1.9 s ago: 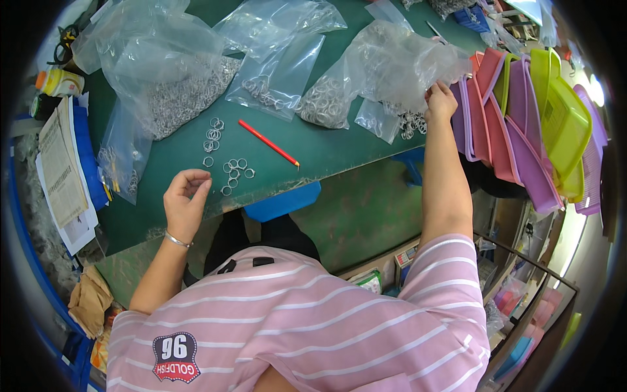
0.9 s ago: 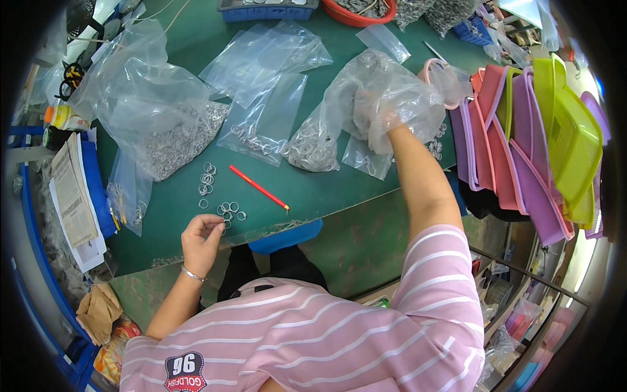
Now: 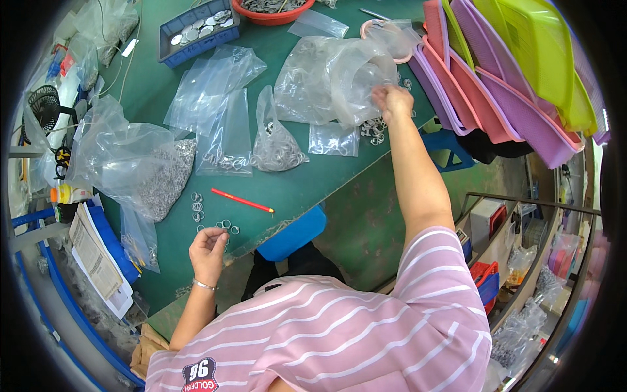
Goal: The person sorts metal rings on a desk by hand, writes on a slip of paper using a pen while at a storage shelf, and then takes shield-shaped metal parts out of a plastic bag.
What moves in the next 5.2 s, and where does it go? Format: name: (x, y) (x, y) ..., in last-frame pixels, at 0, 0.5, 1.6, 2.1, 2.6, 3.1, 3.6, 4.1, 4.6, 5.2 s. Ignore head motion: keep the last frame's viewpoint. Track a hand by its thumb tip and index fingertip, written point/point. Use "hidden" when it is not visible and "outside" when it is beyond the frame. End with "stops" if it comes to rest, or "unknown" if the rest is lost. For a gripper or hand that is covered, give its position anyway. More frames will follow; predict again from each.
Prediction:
large translucent plastic bag of metal parts: (335, 78) (331, 77) (335, 79) (337, 78) (336, 78) (337, 75) (345, 73) (349, 70) stops
silver metal ring: (201, 228) (201, 228) (199, 227) (194, 233) (201, 238) (205, 236) (203, 231) (208, 247) (203, 256) (203, 264)
left hand: (225, 235)/(222, 232) (220, 245)/(218, 241) (203, 227)/(196, 225) (201, 229)/(196, 225) (205, 237)/(200, 234) (206, 238)/(201, 232) (207, 236)/(196, 226) (208, 250)/(193, 235) (203, 264)/(198, 260) (199, 267)/(189, 260)
right hand: (385, 84)/(384, 83) (347, 75)/(343, 72) (361, 83)/(367, 81) (378, 85)/(383, 79) (372, 83)/(376, 81) (365, 70)/(361, 65) (367, 62)/(366, 58) (243, 219)/(238, 212) (212, 260)/(208, 249) (211, 263)/(205, 256)

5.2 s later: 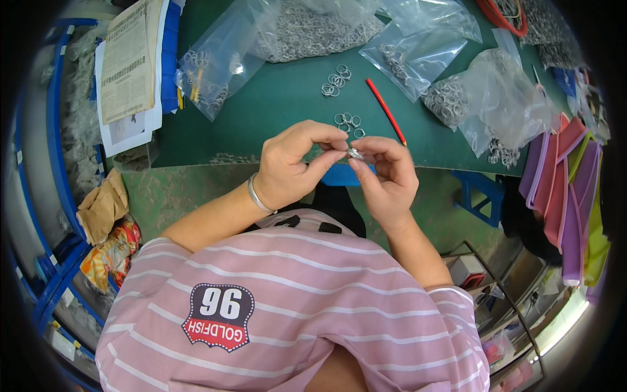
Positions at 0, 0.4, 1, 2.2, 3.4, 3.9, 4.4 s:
silver metal ring: (354, 153) (349, 123) hidden hidden hidden hidden hidden
silver metal ring: hidden hidden (327, 102) (313, 102) (348, 128) (352, 131) (353, 121)
left hand: (338, 152)/(338, 137) (321, 96)/(320, 89) (326, 107)/(326, 99) (316, 106)/(313, 93) (338, 126)/(336, 112) (340, 133)/(340, 118) (331, 91)/(324, 84)
right hand: (358, 158)/(367, 147) (356, 124)/(357, 120) (330, 105)/(332, 99) outside (356, 134)/(361, 115) (363, 137)/(369, 120) (357, 122)/(358, 117)

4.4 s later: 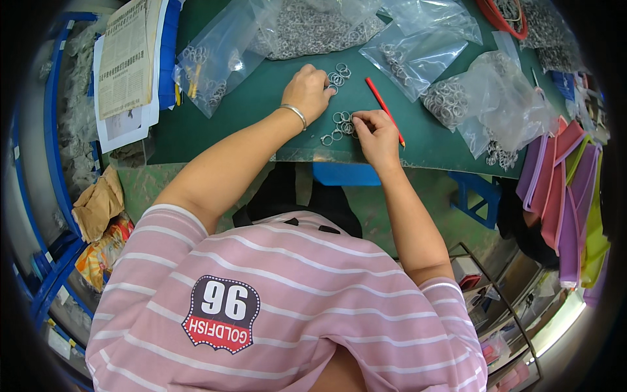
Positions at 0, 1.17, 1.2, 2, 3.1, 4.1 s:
silver metal ring: (331, 89) (353, 125) (353, 125) (357, 111) hidden hidden
silver metal ring: hidden hidden hidden (338, 90) (350, 105) (351, 119)
left hand: (330, 89)/(323, 83) (340, 125)/(344, 120) (339, 125)/(344, 120) (337, 90)/(336, 85) (334, 99)/(338, 106) (345, 119)/(348, 113)
right hand: (356, 121)/(357, 116) (358, 130)/(367, 122) (359, 131)/(368, 121) (356, 112)/(358, 104) (357, 107)/(355, 102) (358, 127)/(360, 119)

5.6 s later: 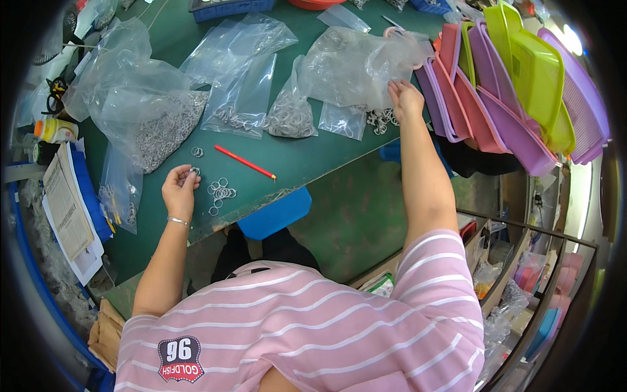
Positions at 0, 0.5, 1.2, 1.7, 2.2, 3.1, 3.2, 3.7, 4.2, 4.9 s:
silver metal ring: (195, 172) (232, 174) (219, 194) (218, 197) hidden hidden hidden hidden hidden hidden
silver metal ring: (185, 173) (185, 173) (185, 173) (185, 173) (196, 171) (225, 167) (229, 168) (228, 176) (225, 184) hidden
left hand: (194, 171)/(192, 166) (226, 183)/(215, 162) (211, 201)/(208, 193) (204, 196)/(208, 194) (194, 176)/(189, 167) (222, 171)/(224, 166) (226, 172)/(228, 166) (227, 188)/(227, 183) (223, 191)/(217, 184) (201, 154)/(198, 148)
right hand: (401, 84)/(402, 80) (296, 150)/(295, 144) (228, 196)/(227, 194) (224, 198)/(223, 192) (343, 131)/(344, 126) (373, 91)/(378, 85) (308, 128)/(308, 122) (241, 178)/(238, 173) (240, 185)/(241, 173) (243, 178)/(241, 175)

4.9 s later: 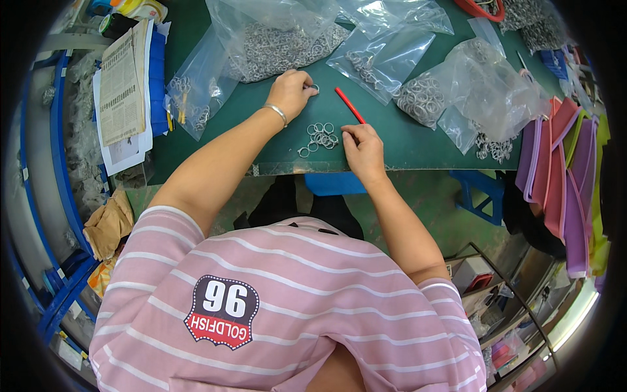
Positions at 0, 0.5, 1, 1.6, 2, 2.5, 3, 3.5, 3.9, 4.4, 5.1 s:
silver metal ring: (313, 89) (334, 131) (338, 136) (348, 143) hidden hidden hidden hidden hidden hidden hidden
silver metal ring: (312, 84) (312, 84) (312, 84) (312, 84) (318, 93) (324, 102) (369, 137) (351, 148) (347, 153) (346, 153) (339, 150)
left hand: (310, 89)/(309, 81) (326, 131)/(328, 127) (328, 137)/(330, 132) (335, 143)/(334, 135) (313, 100)/(324, 84) (318, 104)/(317, 99) (352, 141)/(355, 135) (336, 149)/(337, 142) (335, 152)/(334, 146) (332, 152)/(332, 144) (300, 144)/(298, 138)
right hand: (347, 134)/(346, 129) (336, 139)/(336, 132) (346, 145)/(346, 135) (351, 150)/(357, 137) (510, 141)/(511, 141) (520, 123)/(525, 119) (378, 144)/(374, 135) (360, 154)/(372, 148) (355, 159)/(372, 143) (351, 162)/(363, 136) (344, 146)/(342, 139)

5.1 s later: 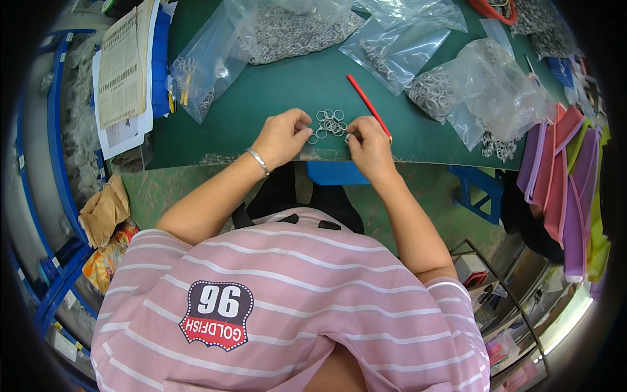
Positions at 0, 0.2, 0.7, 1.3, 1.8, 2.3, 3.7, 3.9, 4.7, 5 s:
red pen: (370, 107) (370, 107) (370, 107) (370, 107) (370, 107) (370, 107) (269, 208) (166, 266) (119, 297) (98, 277)
bunch of silver metal rings: (330, 123) (330, 123) (329, 123) (327, 124) (327, 124) (329, 121) (179, 210) (169, 207) hidden hidden
left hand: (308, 131)/(306, 124) (316, 132)/(316, 125) (322, 139)/(327, 148) (320, 154)/(323, 161) (317, 158)/(320, 165) (312, 164)/(320, 173) (157, 198)/(165, 200) (151, 195)/(161, 198) (160, 234)/(166, 237) (135, 226)/(140, 228)
right hand: (353, 135)/(352, 128) (348, 133)/(350, 127) (341, 138)/(342, 129) (333, 133)/(334, 125) (331, 132)/(334, 124) (333, 127)/(333, 115) (275, 194)/(269, 185) (179, 258)/(173, 254) (132, 305)/(132, 302) (107, 284)/(108, 284)

